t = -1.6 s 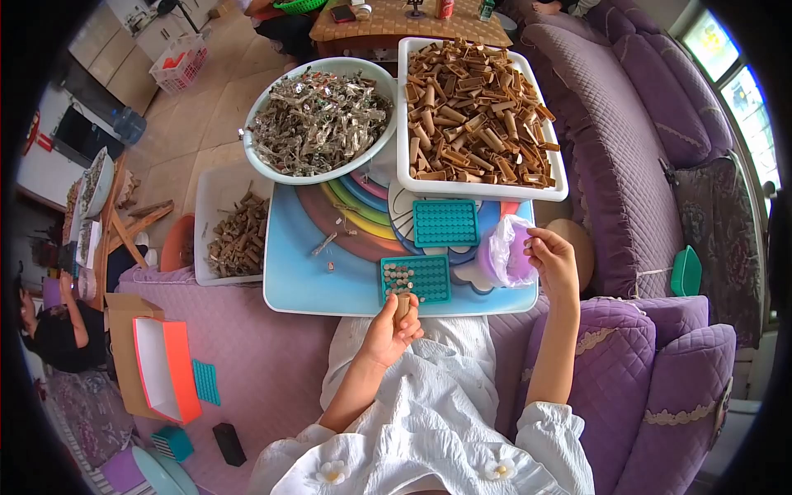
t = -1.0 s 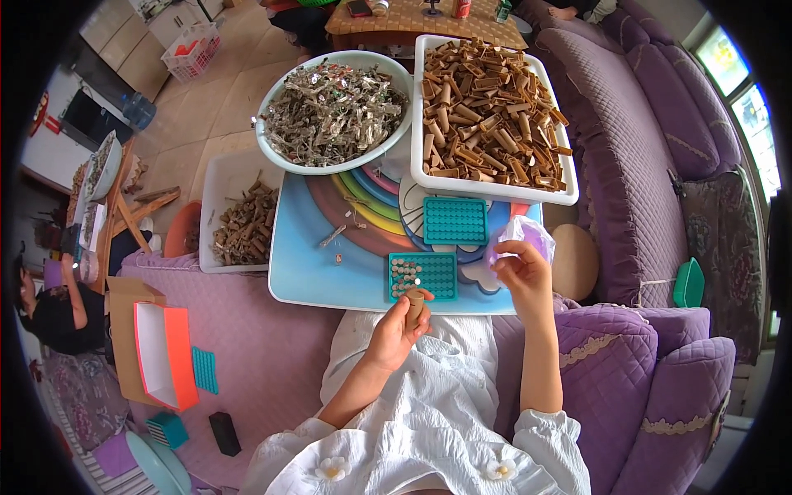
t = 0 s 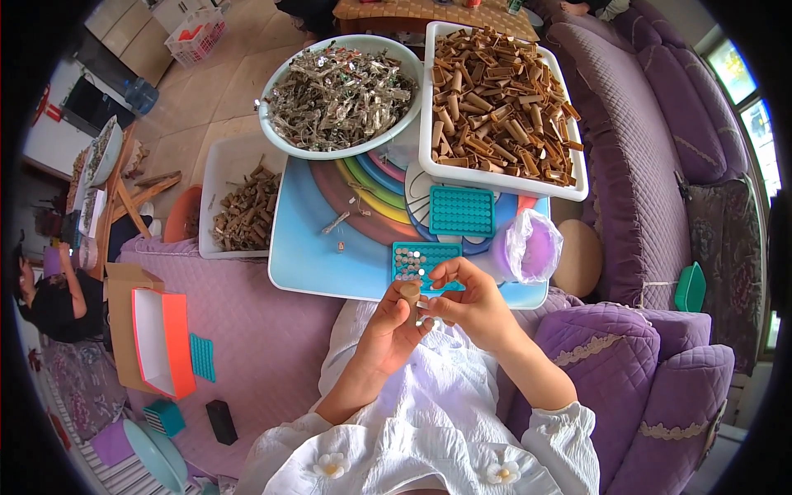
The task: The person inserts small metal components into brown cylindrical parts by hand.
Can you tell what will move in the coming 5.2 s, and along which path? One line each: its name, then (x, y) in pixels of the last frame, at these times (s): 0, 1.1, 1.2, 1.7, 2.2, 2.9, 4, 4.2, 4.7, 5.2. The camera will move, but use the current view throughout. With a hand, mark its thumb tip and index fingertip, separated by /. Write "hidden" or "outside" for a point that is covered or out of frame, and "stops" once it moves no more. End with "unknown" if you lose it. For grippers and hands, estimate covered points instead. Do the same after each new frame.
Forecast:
left hand: (400, 303)/(412, 286) (391, 283)/(413, 267) (394, 285)/(418, 269) (416, 297)/(426, 279) (398, 286)/(417, 289) (252, 258)/(255, 256) (233, 251)/(227, 243) (248, 231)/(240, 220) (366, 283)/(378, 274) (370, 264)/(375, 259)
right hand: (428, 303)/(433, 278) (424, 303)/(433, 290) (427, 297)/(434, 290) (431, 306)/(432, 297) (425, 301)/(427, 291) (468, 260)/(467, 257) (471, 207)/(468, 198) (473, 202)/(472, 196) (486, 191)/(485, 179) (513, 178)/(513, 173)

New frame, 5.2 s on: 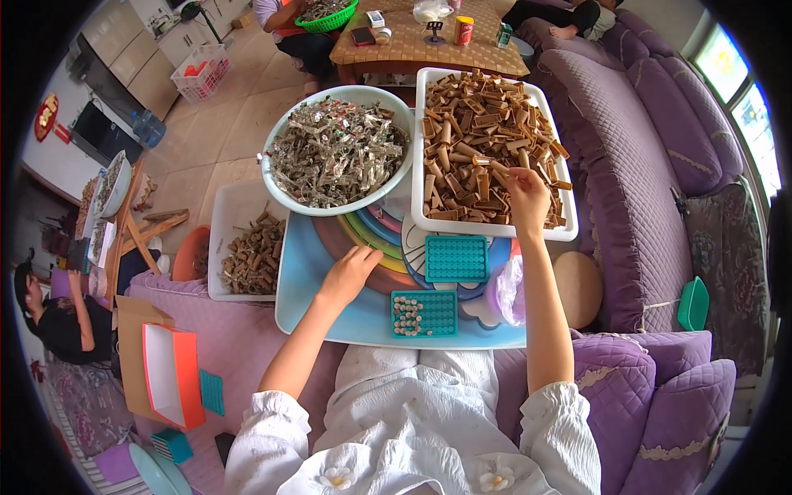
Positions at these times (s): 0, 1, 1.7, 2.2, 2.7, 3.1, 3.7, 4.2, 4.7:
brown half-cylinder shell: (501, 170) (463, 319) (477, 326) (485, 322) (473, 305) (455, 264) (413, 279) (408, 286) (384, 285)
thin metal and clear plastic strip component: hidden (420, 331) (427, 332) (429, 333) (431, 331) (425, 333) (386, 320) (377, 307) (409, 324)
left hand: (370, 264)/(374, 259) (433, 340)/(420, 319) (432, 336)/(422, 317) (433, 334)/(423, 315) (424, 341)/(432, 331) (430, 326)/(424, 312) (396, 289)/(393, 286) (394, 285)/(391, 255) (390, 294)/(387, 271)
right hand: (512, 178)/(513, 173) (468, 300)/(465, 291) (481, 303)/(486, 293) (485, 300)/(496, 289) (477, 291)/(480, 279) (466, 280)/(465, 267) (424, 299)/(431, 288) (415, 310)/(422, 301) (424, 299)/(412, 285)

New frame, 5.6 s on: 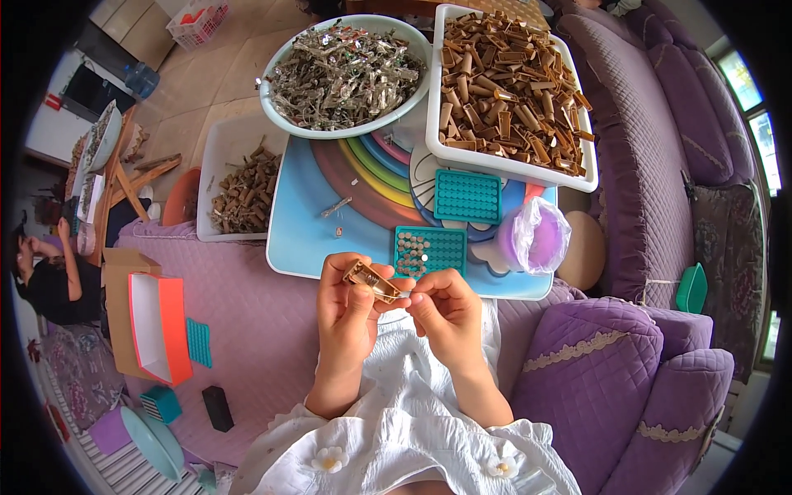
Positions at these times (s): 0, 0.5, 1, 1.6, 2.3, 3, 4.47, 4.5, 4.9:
brown half-cylinder shell: (372, 282) (393, 289) (398, 309) (340, 283) (359, 283) (370, 288) (392, 288) (393, 289) (401, 291)
thin metal and clear plastic strip component: (386, 291) (398, 291) (391, 300) (346, 292) (362, 293) (373, 298) (393, 292) (395, 292) hidden
left hand: (359, 288)/(364, 261) (399, 300)/(388, 272) (408, 317)/(402, 293) (340, 281)/(337, 259) (359, 279)/(360, 259) (373, 287)/(374, 267) (391, 288)/(395, 266) (393, 289)/(398, 267) (400, 293)/(405, 269)
right hand: (411, 296)/(416, 293) (426, 282)/(432, 270) (404, 306)/(417, 286) (426, 252)/(429, 246) (429, 251)/(431, 243) (424, 258)/(422, 250) (434, 262)/(436, 255) (432, 266)/(435, 259) (418, 288)/(420, 278)

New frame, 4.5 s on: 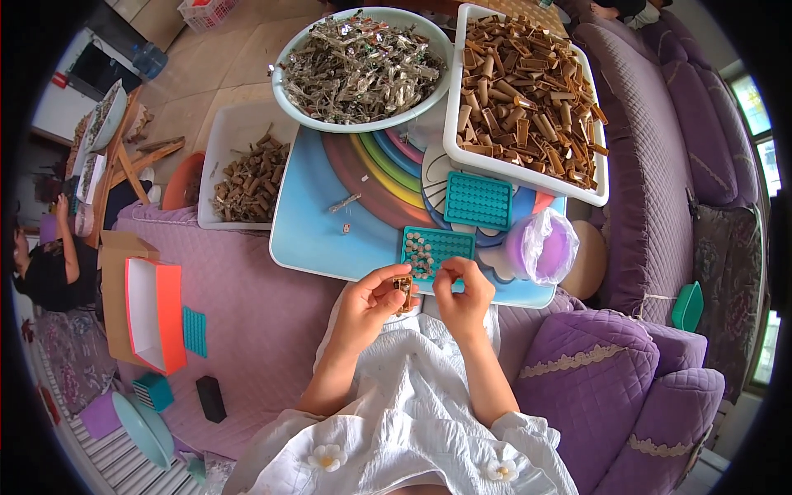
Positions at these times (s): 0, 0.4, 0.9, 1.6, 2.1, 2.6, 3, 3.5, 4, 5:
brown half-cylinder shell: (402, 292) (411, 295) (406, 296) (386, 290) (384, 287) (399, 293) (400, 299) (422, 307) (442, 312) (419, 257)
thin metal and clear plastic strip component: (403, 296) hidden hidden hidden hidden hidden hidden hidden hidden (426, 262)
left hand: (402, 293)/(407, 270) (410, 298)/(415, 273) (407, 293)/(412, 272) (384, 283)/(395, 273) (382, 279)/(392, 268) (399, 291)/(405, 271) (401, 296)/(408, 280) (421, 312)/(429, 296) (443, 317)/(452, 303) (417, 244)/(425, 239)
right hand: (442, 270)/(446, 264) (427, 293)/(431, 284) (418, 296)/(417, 286) (440, 287)/(445, 274) (443, 276)/(449, 273) (417, 286)/(420, 273) (415, 301)/(412, 291) (434, 310)/(429, 282) (448, 314)/(440, 299) (493, 168)/(489, 166)

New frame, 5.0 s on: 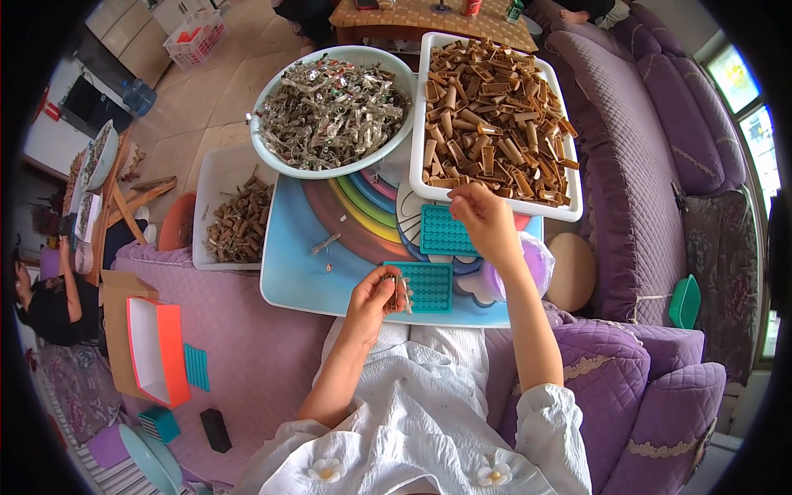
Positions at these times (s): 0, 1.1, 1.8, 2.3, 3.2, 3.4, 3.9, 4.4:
brown half-cylinder shell: (395, 291) (415, 251) (418, 252) (413, 251) (412, 252) (412, 251) (402, 251) (410, 292)
brown half-cylinder shell: hidden hidden hidden hidden hidden (512, 168) (512, 246) (461, 307)
thin metal and clear plastic strip component: (402, 296) hidden hidden hidden hidden hidden (405, 257) (414, 294)
left hand: (392, 279)/(399, 274) (410, 234)/(424, 233) (413, 239)/(423, 232) (409, 235)/(419, 230) (411, 241)/(418, 234) (413, 241)/(419, 232) (386, 243)/(395, 226) (400, 300)/(403, 271)
right hand: (457, 200)/(454, 199) (422, 234)/(414, 227) (424, 232)/(415, 222) (423, 236)/(417, 234) (495, 156)/(503, 156) (504, 150)/(511, 146) (524, 252)/(509, 231) (480, 295)/(465, 276)

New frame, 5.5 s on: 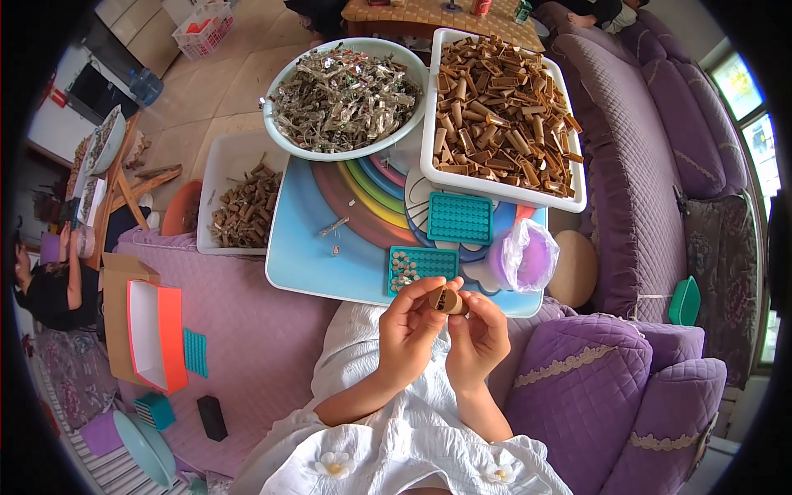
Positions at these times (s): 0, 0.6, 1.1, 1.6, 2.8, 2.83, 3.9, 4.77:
brown half-cylinder shell: (438, 299) (448, 311) (435, 313) (423, 294) (416, 292) (416, 292) (409, 291) (420, 312)
brown half-cylinder shell: (454, 302) (459, 311) (443, 312) (431, 294) (423, 294) (423, 294) (416, 292) (424, 313)
left hand: (442, 314)/(439, 280) (453, 326)/(451, 290) (435, 325)/(455, 296) (413, 282)/(437, 284) (437, 298)/(420, 283) (437, 298)/(420, 284) (399, 278)/(419, 274) (412, 293)/(432, 295)
right hand: (451, 315)/(467, 301) (452, 321)/(469, 305) (419, 324)/(439, 307) (412, 309)/(426, 303) (521, 261)/(522, 259) (523, 261)/(523, 259) (461, 294)/(457, 289) (436, 307)/(433, 297)

